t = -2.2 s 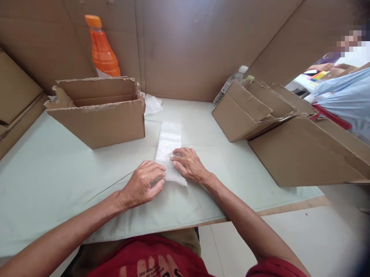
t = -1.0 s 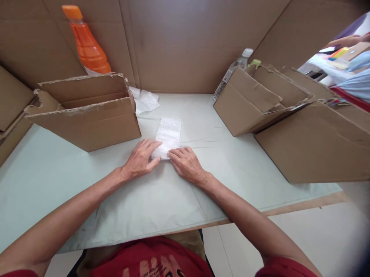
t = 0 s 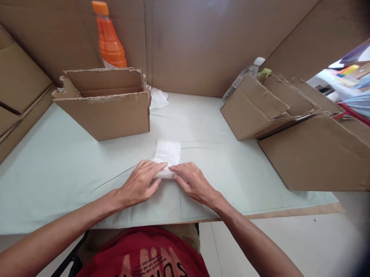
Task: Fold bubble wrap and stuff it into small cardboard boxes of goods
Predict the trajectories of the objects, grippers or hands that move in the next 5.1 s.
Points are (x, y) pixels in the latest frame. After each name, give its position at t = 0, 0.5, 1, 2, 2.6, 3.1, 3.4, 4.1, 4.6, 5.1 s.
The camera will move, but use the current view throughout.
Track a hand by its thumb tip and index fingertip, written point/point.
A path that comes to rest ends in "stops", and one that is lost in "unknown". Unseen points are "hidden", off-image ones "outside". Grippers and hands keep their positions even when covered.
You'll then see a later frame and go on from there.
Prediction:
cardboard box with two red snack packs: (106, 105) (106, 105) (106, 105) (106, 105) (115, 135) (127, 165) (123, 165) (126, 165) (129, 166) (132, 156)
bubble wrap strip: (168, 159) (165, 155) (154, 175) (163, 177) (208, 155) (136, 125) (105, 138) (114, 143) (108, 145) (114, 144)
left hand: (158, 177)/(168, 164) (155, 160)/(152, 147) (159, 185)/(158, 172) (130, 162)/(132, 143) (99, 152)/(113, 149) (65, 196)/(72, 197) (65, 198)/(72, 201) (63, 202)/(69, 206) (62, 201)/(69, 206) (67, 186)/(43, 161)
right hand: (175, 174)/(168, 169) (173, 170)/(167, 164) (164, 187)/(160, 179) (171, 174)/(172, 174) (221, 150)/(221, 140) (151, 134)/(158, 117) (130, 137)/(123, 130) (139, 146)/(140, 148) (135, 150)/(130, 149) (183, 154)/(178, 139)

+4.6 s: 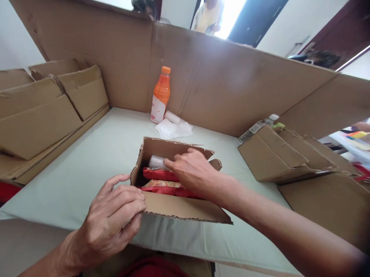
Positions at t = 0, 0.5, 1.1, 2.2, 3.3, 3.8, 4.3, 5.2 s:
cardboard box with two red snack packs: (176, 185) (177, 176) (206, 180) (320, 219) (304, 210) (298, 207) stops
cardboard box with white and blue snack packs: (35, 117) (35, 117) hidden hidden (20, 112) (85, 143) (165, 172) (143, 147)
bubble wrap strip: (159, 162) (167, 164) (167, 164) hidden hidden hidden hidden hidden
left hand: (136, 202)/(147, 207) (126, 190)/(121, 165) (185, 190)/(180, 176) (209, 216)/(214, 211) (33, 91)/(19, 72) (79, 147)/(89, 141) unknown
right hand: (179, 171)/(174, 170) (226, 185)/(220, 171) (230, 215)/(233, 204) (322, 241)/outside unknown

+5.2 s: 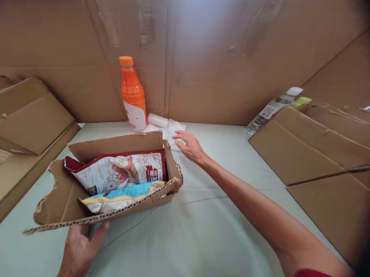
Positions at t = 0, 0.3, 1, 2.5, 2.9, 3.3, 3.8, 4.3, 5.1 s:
cardboard box with white and blue snack packs: (113, 181) (114, 190) hidden (128, 138) (122, 146) stops
bubble wrap strip: (158, 121) (160, 112) (197, 167) (197, 167) (207, 173) (151, 220) (164, 232) (172, 197) (187, 224)
left hand: (106, 216)/(98, 206) (100, 223)/(97, 225) unknown
right hand: (176, 143)/(170, 140) (169, 121)/(166, 115) (210, 196)/(203, 184) (171, 175)/(169, 156) (212, 176)/(207, 168) (169, 237)/(163, 220) (215, 197)/(207, 194) (243, 157)/(228, 164) (228, 229)/(218, 220)

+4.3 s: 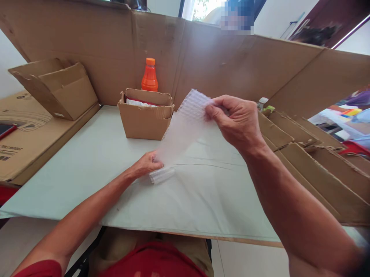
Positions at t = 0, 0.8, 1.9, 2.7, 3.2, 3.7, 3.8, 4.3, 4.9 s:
cardboard box with white and blue snack packs: (146, 115) (146, 115) (146, 115) (146, 115) (146, 115) (146, 115) (146, 115) (151, 115) (163, 158)
bubble wrap strip: (179, 135) (183, 161) (178, 175) (176, 176) (175, 184) (170, 187) (171, 188) (193, 184) (207, 135)
left hand: (164, 166)/(166, 159) (171, 173)/(172, 173) (167, 190)/(172, 182) (167, 185)/(172, 174) (164, 185)/(167, 172) (168, 188)/(158, 169) (171, 189)/(162, 168) (145, 114)/(149, 101) (140, 178)/(154, 174)
right hand: (210, 107)/(206, 112) (206, 170)/(201, 167) (191, 196)/(185, 191) (183, 199)/(179, 190) (185, 197)/(182, 186) (179, 196)/(176, 185) (179, 199)/(178, 179) (195, 186)/(193, 184) (208, 145)/(210, 147)

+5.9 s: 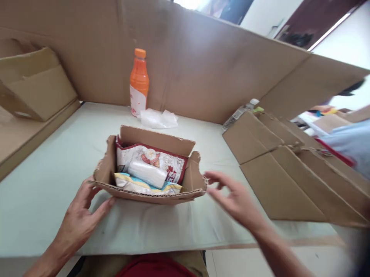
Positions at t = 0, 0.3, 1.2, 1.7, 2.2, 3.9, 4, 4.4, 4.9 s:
cardboard box with white and blue snack packs: (150, 169) (145, 162) (235, 140) (238, 136) stops
cardboard box with crumpled red snack packs: (35, 83) (35, 83) (35, 83) (35, 83) (35, 83) (22, 74) (25, 74) (72, 111) (125, 170)
left hand: (114, 195)/(108, 176) (127, 183)/(122, 170) (214, 149)/(214, 138) (215, 164)/(218, 151) (190, 189)/(193, 180) (29, 60)/(44, 65) (22, 52)/(19, 48) (35, 112)/(39, 89) (66, 207)/(25, 174)
right hand: (205, 185)/(202, 173) (178, 194)/(180, 174) (233, 171)/(239, 161) (232, 173)/(235, 162) (228, 173)/(225, 170) (193, 154)/(194, 150) (194, 154)/(195, 151) (194, 153)/(195, 151) (189, 162)/(186, 156)

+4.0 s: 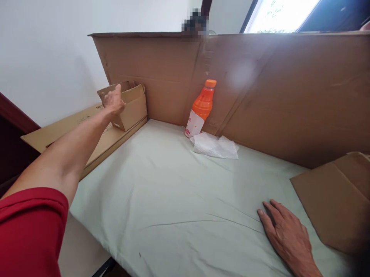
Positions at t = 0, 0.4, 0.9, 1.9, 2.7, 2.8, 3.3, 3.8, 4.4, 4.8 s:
cardboard box with crumpled red snack packs: (127, 105) (145, 132) (174, 204) (178, 170) (180, 169) (179, 169) (180, 171) stops
bubble wrap strip: (228, 148) (228, 148) (228, 148) (228, 148) (228, 148) (228, 148) (255, 179) (273, 245) (242, 235) (237, 233)
loose bubble wrap sheet: (209, 145) (209, 145) (209, 145) (209, 145) (233, 155) (233, 147) (224, 147) stops
left hand: (131, 93)/(130, 90) (126, 131)/(133, 116) (122, 218)/(112, 182) (164, 193)/(156, 188) (165, 194)/(157, 186) (164, 193)/(155, 187) (165, 192)/(158, 182) (158, 198)/(143, 173) outside/(209, 263) (220, 255)/(229, 265)
right hand: (261, 211)/(261, 205) (261, 210)/(261, 205) (254, 223)/(248, 210) (236, 156)/(235, 157) (253, 147)/(251, 151) (246, 132)/(244, 134) (261, 183)/(261, 184) (313, 246)/(290, 243) (274, 252)/(255, 236) (253, 226)/(242, 210)

